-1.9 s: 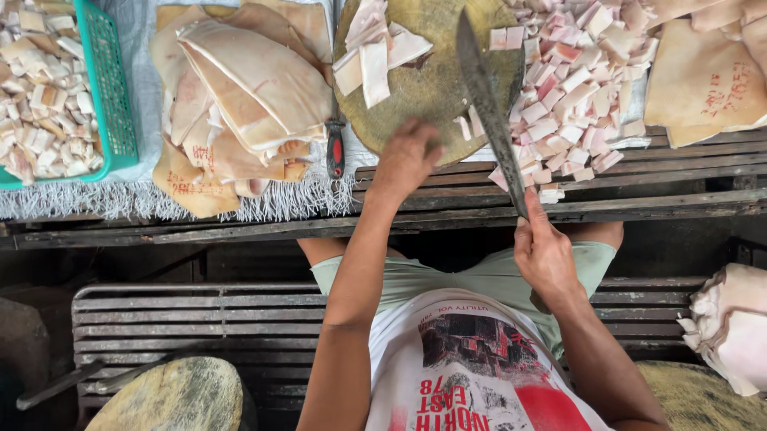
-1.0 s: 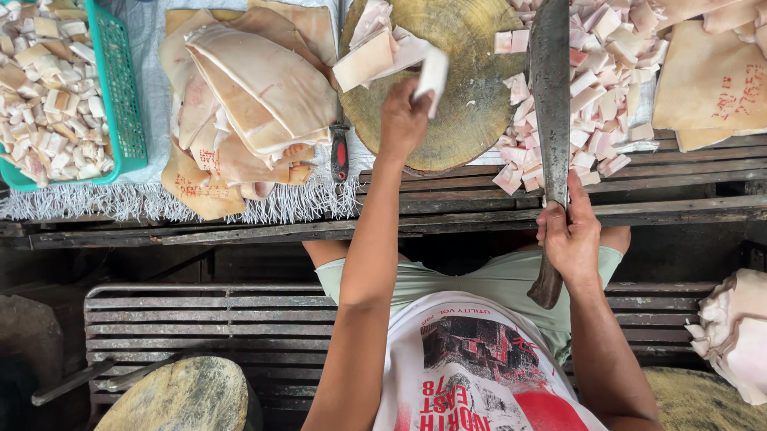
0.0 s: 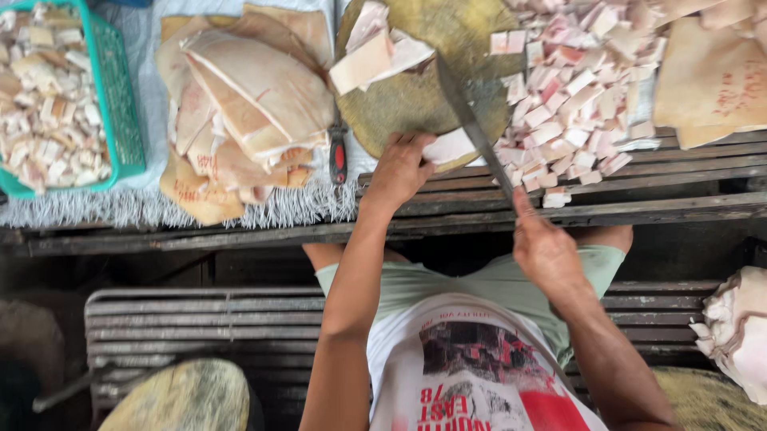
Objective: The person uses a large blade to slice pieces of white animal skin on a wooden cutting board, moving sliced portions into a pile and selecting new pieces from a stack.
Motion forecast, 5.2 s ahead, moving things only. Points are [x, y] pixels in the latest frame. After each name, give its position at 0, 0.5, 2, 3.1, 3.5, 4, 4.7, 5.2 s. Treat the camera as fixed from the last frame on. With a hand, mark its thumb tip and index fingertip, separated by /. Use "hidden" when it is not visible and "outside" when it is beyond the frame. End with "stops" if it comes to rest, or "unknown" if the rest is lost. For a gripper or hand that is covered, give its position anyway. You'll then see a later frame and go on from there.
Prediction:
large machete knife: [483, 144] [476, 130] [473, 146] [524, 120] [505, 123] [482, 128] [494, 123] [476, 143]
wide pale pink skin strip: [361, 63] [361, 63] [361, 49] [412, 70] [464, 124] [461, 135] [458, 132] [454, 140]
left hand: [432, 157]/[434, 129] [438, 157]/[437, 133] [368, 88]/[340, 53] [404, 93]/[399, 85] [433, 147]/[444, 140] [441, 158]/[441, 136] [441, 154]/[442, 137] [443, 159]/[441, 143]
right hand: [519, 225]/[519, 182] [514, 223]/[511, 184] [518, 229]/[522, 193] [540, 199]/[552, 163] [531, 207]/[540, 169] [523, 224]/[521, 180] [530, 225]/[530, 182] [516, 233]/[516, 189]

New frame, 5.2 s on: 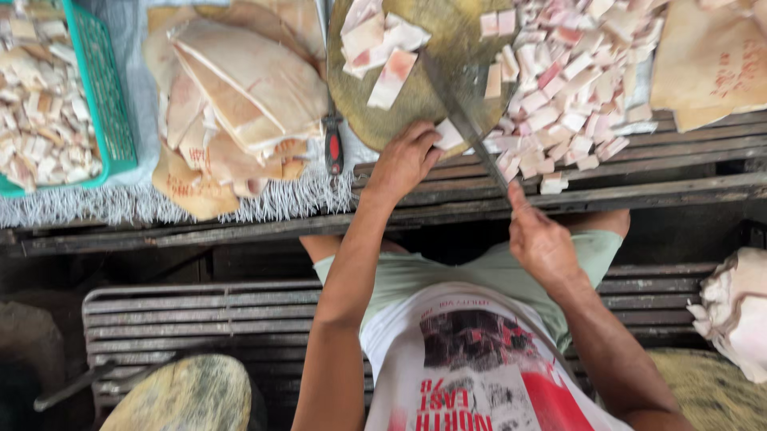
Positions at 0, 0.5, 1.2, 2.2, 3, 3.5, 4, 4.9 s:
large machete knife: [472, 138] [466, 140] [531, 86] [510, 100] [465, 131] [453, 134] [462, 162] [516, 113]
skin strip with a red patch: [393, 79] [393, 79] [415, 73] [451, 134] [445, 133] [442, 132] hidden hidden
pale pink skin strip: [363, 37] [363, 37] [363, 37] [363, 37] [363, 37] [363, 37] [363, 37] [471, 117]
left hand: [440, 154]/[437, 138] [444, 162]/[438, 144] [412, 100]/[403, 73] [435, 152]/[433, 129] [438, 151]/[434, 134] [431, 156]/[425, 132] [361, 75]/[337, 49] [442, 140]/[453, 126]
right hand: [515, 227]/[514, 182] [511, 225]/[507, 183] [561, 174]/[565, 135] [546, 207]/[554, 168] [509, 221]/[505, 180] [501, 228]/[497, 186] [520, 225]/[516, 189] [539, 206]/[550, 167]

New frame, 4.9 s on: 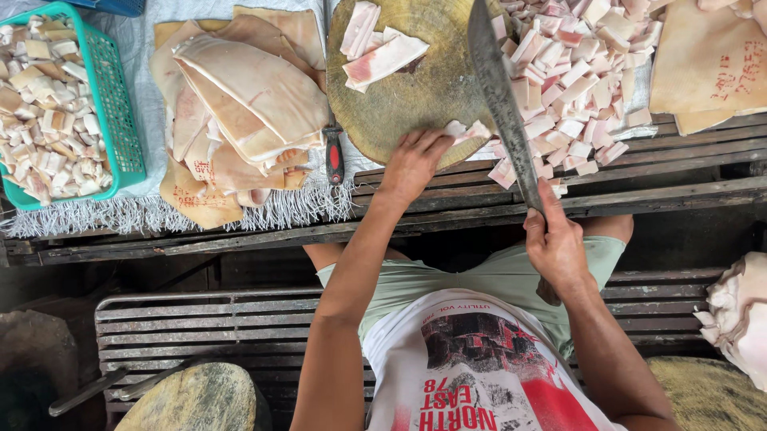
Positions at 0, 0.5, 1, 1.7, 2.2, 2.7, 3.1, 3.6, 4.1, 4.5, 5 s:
large machete knife: [509, 126] [469, 140] [468, 138] [471, 129] [494, 120] [514, 110] [544, 112] [486, 126] [440, 134] [450, 119] [500, 126]
pale pink skin strip: [463, 132] [454, 138] [451, 139] [433, 146] hidden hidden hidden hidden hidden hidden hidden
long white skin strip: [393, 56] [393, 56] [393, 56] [393, 56] [393, 56] [399, 55] [420, 93] [439, 153] [395, 148] [394, 147] [428, 152]
red-streaked skin strip: [369, 68] [369, 68] [369, 68] [369, 68] [369, 68] [379, 66] [412, 87] [419, 114] [404, 121] [411, 108] [467, 70]
left hand: [438, 152]/[448, 139] [438, 160]/[437, 146] [432, 164]/[431, 151] [421, 161]/[423, 147] [369, 89]/[352, 59] [376, 84]/[361, 62] [418, 89]/[421, 81] [411, 160]/[413, 151] [380, 138]/[367, 127] [375, 134]/[362, 125] [401, 143]/[395, 134]
right hand: [534, 216]/[544, 178] [524, 219]/[524, 181] [514, 222]/[515, 186] [516, 227]/[514, 185] [536, 201]/[534, 164] [549, 193]/[552, 157] [557, 198]/[570, 161] [528, 225]/[529, 184] [514, 198]/[496, 164] [517, 215]/[515, 186] [542, 216]/[540, 173]

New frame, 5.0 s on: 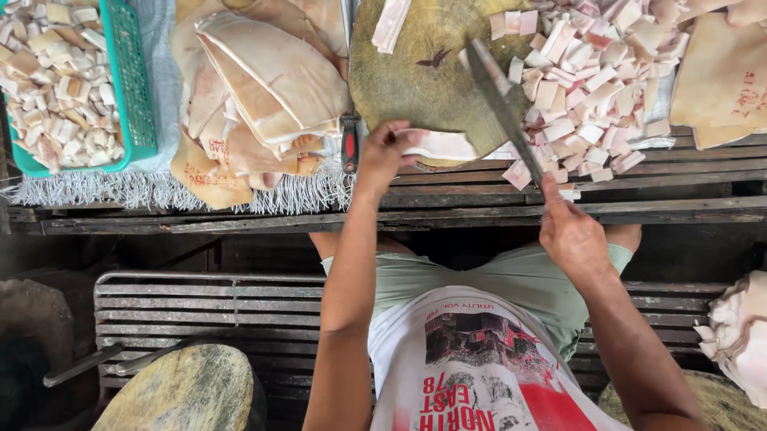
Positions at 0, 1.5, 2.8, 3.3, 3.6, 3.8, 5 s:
large machete knife: [513, 126] [557, 108] [468, 145] [468, 160] [541, 118] [573, 115] [518, 115]
long white skin strip: [441, 145] [459, 144] [450, 148] [449, 153] [457, 142] [457, 142] hidden
red-streaked skin strip: [485, 67] [487, 59] [487, 59] [487, 59] [487, 59] [498, 55] [462, 146]
left hand: [414, 135]/[408, 127] [440, 164]/[435, 143] [445, 163]/[438, 148] [430, 175]/[424, 152] [438, 99]/[453, 77] [474, 61]/[507, 32] [457, 163]/[454, 127]
right hand: [547, 217]/[550, 175] [569, 220]/[585, 179] [514, 234]/[509, 190] [512, 238]/[510, 196] [555, 219]/[568, 177] [571, 211]/[592, 171] [549, 218]/[560, 180]

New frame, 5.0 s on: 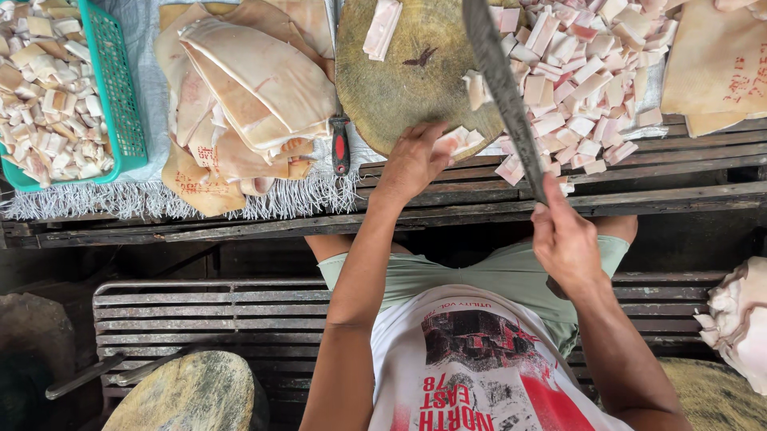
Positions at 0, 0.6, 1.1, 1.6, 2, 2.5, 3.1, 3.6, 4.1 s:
large machete knife: [509, 108] [525, 107] [511, 108] [501, 106] [473, 132] [497, 131] [514, 116] [506, 117] [484, 141]
narrow pink skin strip: [386, 30] [386, 30] [386, 30] [386, 30] [386, 30] [393, 22] [414, 82] [459, 138] [457, 145]
narrow white skin strip: [376, 29] [376, 29] [376, 29] [376, 29] [376, 29] [385, 20] [409, 80] [412, 88] [412, 88]
left hand: [449, 160]/[446, 122] [434, 165]/[430, 141] [438, 164]/[433, 150] [440, 166]/[432, 152] [421, 153]/[423, 143] [396, 45]/[365, 19] [402, 100]/[394, 84] [452, 156]/[445, 119] [443, 152]/[441, 138]
right hand: [544, 212]/[553, 174] [549, 222]/[562, 187] [543, 223]/[552, 187] [536, 230]/[548, 192] [514, 224]/[517, 183] [535, 219]/[537, 179] [546, 207]/[550, 169] [543, 218]/[548, 179] [524, 228]/[523, 189]

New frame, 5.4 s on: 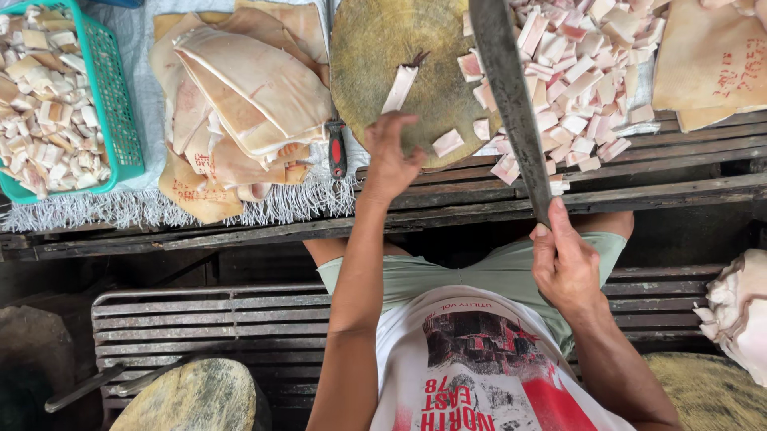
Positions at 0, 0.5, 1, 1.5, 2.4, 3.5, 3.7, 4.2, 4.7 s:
large machete knife: [518, 114] [485, 137] [486, 142] [494, 110] [499, 107] [554, 88] [523, 95] [454, 116] [502, 108]
narrow white skin strip: [399, 90] [399, 90] [422, 116] [444, 150] [435, 150] hidden hidden hidden hidden
large folded skin sheet: [253, 90] [253, 90] [253, 90] [253, 90] [253, 90] [253, 90] [253, 90] [253, 90] [422, 58]
left hand: [416, 151]/[414, 118] [418, 150]/[420, 129] [413, 137]/[411, 119] [428, 171]/[421, 150] [432, 165]/[421, 151] [445, 131]/[450, 109] [427, 113]/[425, 91] [392, 111]/[387, 91] [452, 91]/[423, 78]
right hand: [541, 235]/[558, 202] [523, 238]/[528, 198] [522, 231]/[524, 194] [521, 223]/[533, 186] [534, 226]/[547, 188] [570, 162]/[577, 125] [536, 181]/[549, 141] [483, 195]/[486, 158] [513, 191]/[526, 155]

